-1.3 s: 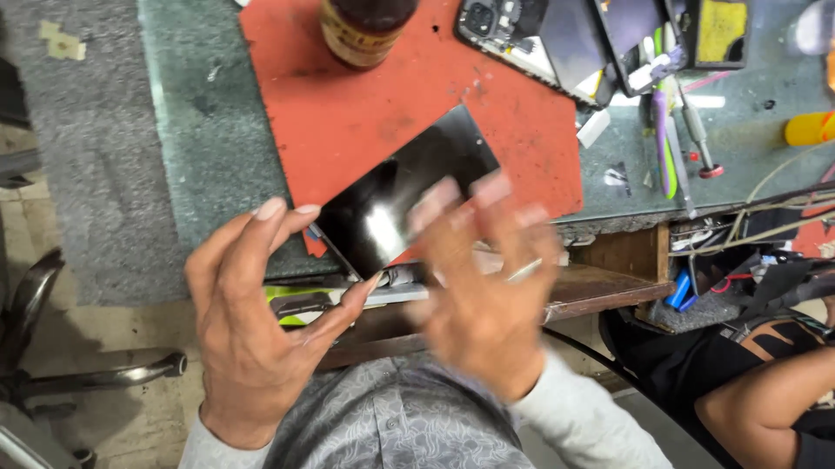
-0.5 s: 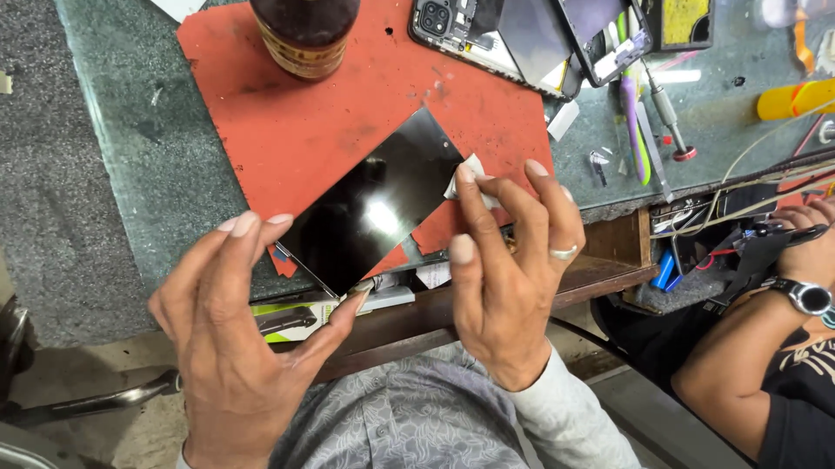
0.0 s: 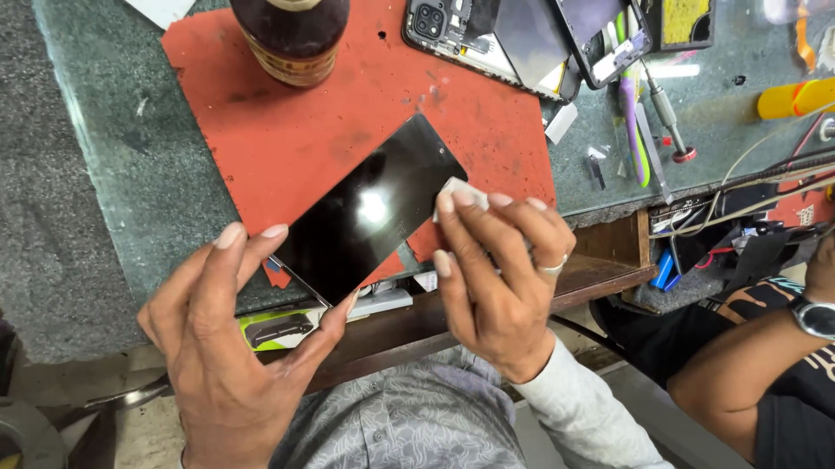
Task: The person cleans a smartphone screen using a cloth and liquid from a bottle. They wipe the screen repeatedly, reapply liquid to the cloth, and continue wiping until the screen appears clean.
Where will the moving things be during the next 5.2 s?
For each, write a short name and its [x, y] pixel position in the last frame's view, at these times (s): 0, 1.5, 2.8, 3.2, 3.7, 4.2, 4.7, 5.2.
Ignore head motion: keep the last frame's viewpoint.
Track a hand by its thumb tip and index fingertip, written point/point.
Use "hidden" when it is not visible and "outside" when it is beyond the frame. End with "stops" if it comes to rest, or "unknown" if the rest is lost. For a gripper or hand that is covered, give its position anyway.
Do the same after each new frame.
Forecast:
small white cloth: [461, 198] [443, 205] [485, 185] [489, 177] [480, 167] [472, 163] [463, 149] [464, 153]
right hand: [440, 256]/[447, 206] [422, 288]/[440, 203] [453, 273]/[468, 189] [451, 286]/[464, 176] [448, 285]/[465, 168] [452, 282]/[466, 171] [433, 272]/[457, 152] [437, 280]/[460, 162]

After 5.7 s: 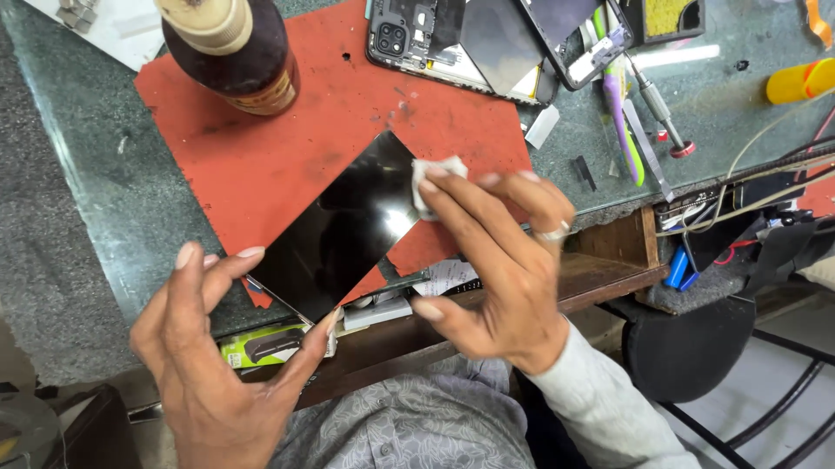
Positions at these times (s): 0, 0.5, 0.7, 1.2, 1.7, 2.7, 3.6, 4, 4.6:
black smartphone screen: [346, 225] [368, 226] [381, 231] [395, 247] [431, 284] [440, 322] [383, 338] [384, 327] [400, 347]
small white cloth: [438, 184] [464, 214] [488, 213] [590, 234] [553, 247] [537, 328] [526, 328] [455, 335] [472, 300]
left hand: [330, 318]/[198, 250] [406, 278]/[323, 172] [413, 275]/[338, 163] [419, 281]/[383, 175] [453, 310]/[431, 205] [477, 324]/[439, 245] [445, 335]/[339, 237] [438, 361]/[310, 237] [449, 379]/[343, 256]
right hand: [410, 303]/[431, 185] [474, 218]/[471, 186] [510, 210]/[508, 184] [612, 243]/[605, 202] [571, 236]/[557, 221] [552, 321]/[550, 301] [540, 317]/[533, 301] [474, 326]/[467, 309] [495, 287]/[487, 281]

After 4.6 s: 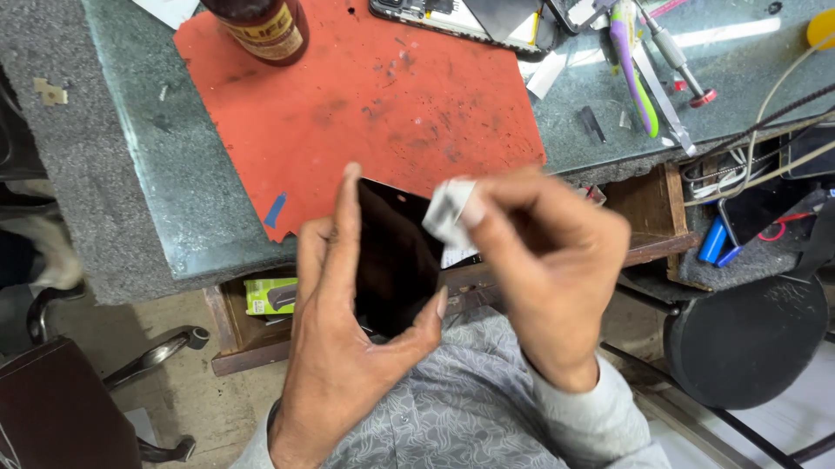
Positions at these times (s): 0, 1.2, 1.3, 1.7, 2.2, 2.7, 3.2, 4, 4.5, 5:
black smartphone screen: [389, 261] [299, 243] [277, 239] [271, 245] [304, 257] [264, 245] [267, 250] [350, 263] [365, 226] [335, 279]
small white cloth: [451, 214] [381, 334] [393, 332] [393, 342] [429, 276] [420, 301] [434, 281] [484, 237] [461, 224] [469, 254]
left hand: [438, 303]/[337, 168] [297, 217]/[233, 145] [255, 213]/[209, 148] [241, 221]/[216, 160] [289, 241]/[236, 177] [290, 235]/[195, 203] [289, 238]/[199, 204] [370, 289]/[331, 214] [326, 319]/[79, 217] [305, 267]/[293, 255]
right hand: [472, 200]/[466, 197] [392, 337]/[392, 315] [408, 337]/[406, 320] [410, 339]/[411, 319] [446, 269]/[459, 254] [427, 302]/[433, 274] [439, 279]/[441, 275] [506, 249]/[493, 226] [472, 265]/[471, 254] [483, 257]/[484, 238]

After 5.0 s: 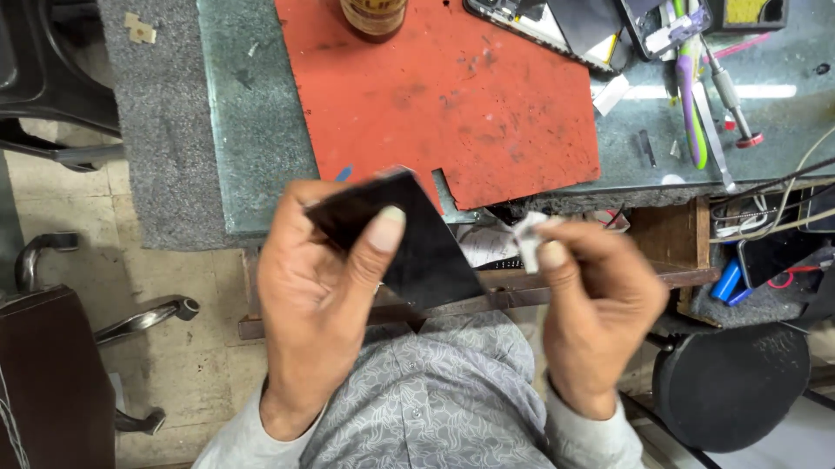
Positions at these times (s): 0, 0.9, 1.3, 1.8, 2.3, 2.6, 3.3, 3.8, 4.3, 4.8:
black smartphone screen: [402, 245] [417, 262] [420, 260] [350, 197] [466, 152] [448, 131] [439, 134] [442, 132] stops
small white cloth: [530, 240] [498, 250] [493, 252] [499, 274] [555, 129] [537, 82] [457, 153] [510, 125] [457, 152] [432, 141]
left hand: [386, 226]/[369, 214] [428, 259]/[421, 241] [421, 259]/[413, 240] [282, 182]/[298, 148] [335, 216]/[336, 156] [367, 229]/[320, 152] [387, 219]/[335, 110] [382, 209]/[333, 104] stops
right hand: [544, 244]/[547, 226] [498, 253]/[499, 236] [485, 260]/[496, 243] [493, 280]/[491, 267] [552, 126]/[555, 126] [529, 75]/[543, 66] [467, 193]/[468, 145] [478, 188]/[497, 137] [451, 208]/[466, 157] [424, 208]/[437, 155]

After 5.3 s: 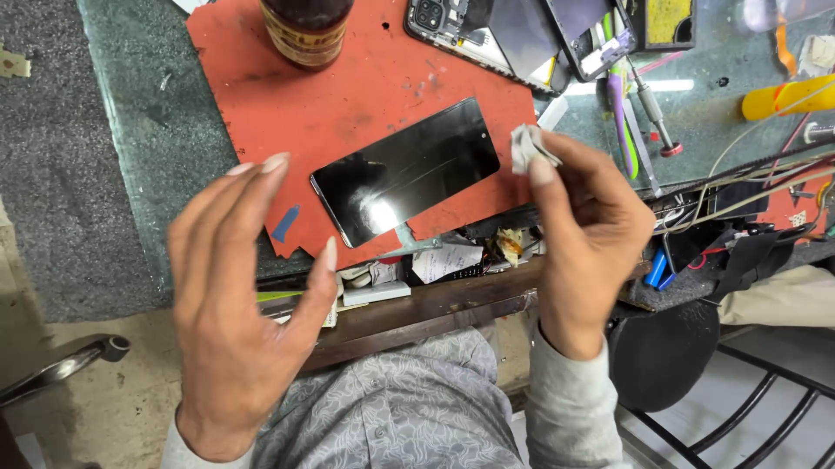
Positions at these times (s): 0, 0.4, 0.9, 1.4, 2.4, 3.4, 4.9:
small white cloth: [530, 149] [476, 269] [451, 311] [437, 318] [422, 298] [448, 305] [456, 221]
brown bottle with cream cap: [307, 27] [307, 27] [307, 27] [307, 27] [307, 27] [307, 27] [292, 146]
left hand: [327, 255]/[267, 169] [451, 284]/[446, 240] [435, 313]/[444, 292] [423, 307]/[437, 278] [386, 281]/[400, 263] [428, 311]/[424, 284] [284, 218]/[321, 169]
right hand: [536, 167]/[544, 139] [490, 268]/[473, 241] [477, 293]/[454, 280] [462, 304]/[453, 287] [455, 333]/[478, 262] [506, 295]/[466, 264] [489, 227]/[460, 203]

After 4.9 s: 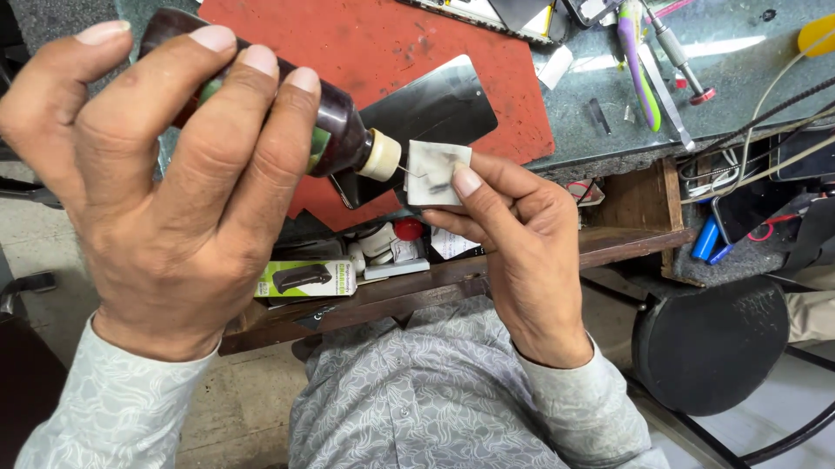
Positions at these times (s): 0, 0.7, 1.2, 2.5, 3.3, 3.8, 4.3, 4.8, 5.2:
black smartphone screen: [407, 128] [407, 128] [407, 128] [399, 137] [407, 152] [403, 150] [401, 155] [390, 155] [390, 150]
small white cloth: [437, 173] [431, 177] [431, 177] [358, 140] [405, 80] [376, 93] [399, 94] [426, 62] [444, 91]
brown bottle with cream cap: [267, 104] [264, 103] [271, 103] [225, 9] stops
left hand: [253, 163]/[277, 112] [259, 161]/[274, 115] [257, 150]/[276, 105] [336, 212]/[269, 113] stops
right hand: [467, 175]/[442, 156] [460, 178]/[435, 160] [462, 181]/[437, 160] [355, 232]/[376, 146] [372, 174]/[410, 89] [353, 190]/[377, 92] [400, 185]/[413, 98] [420, 160]/[438, 82] [433, 187]/[460, 108]

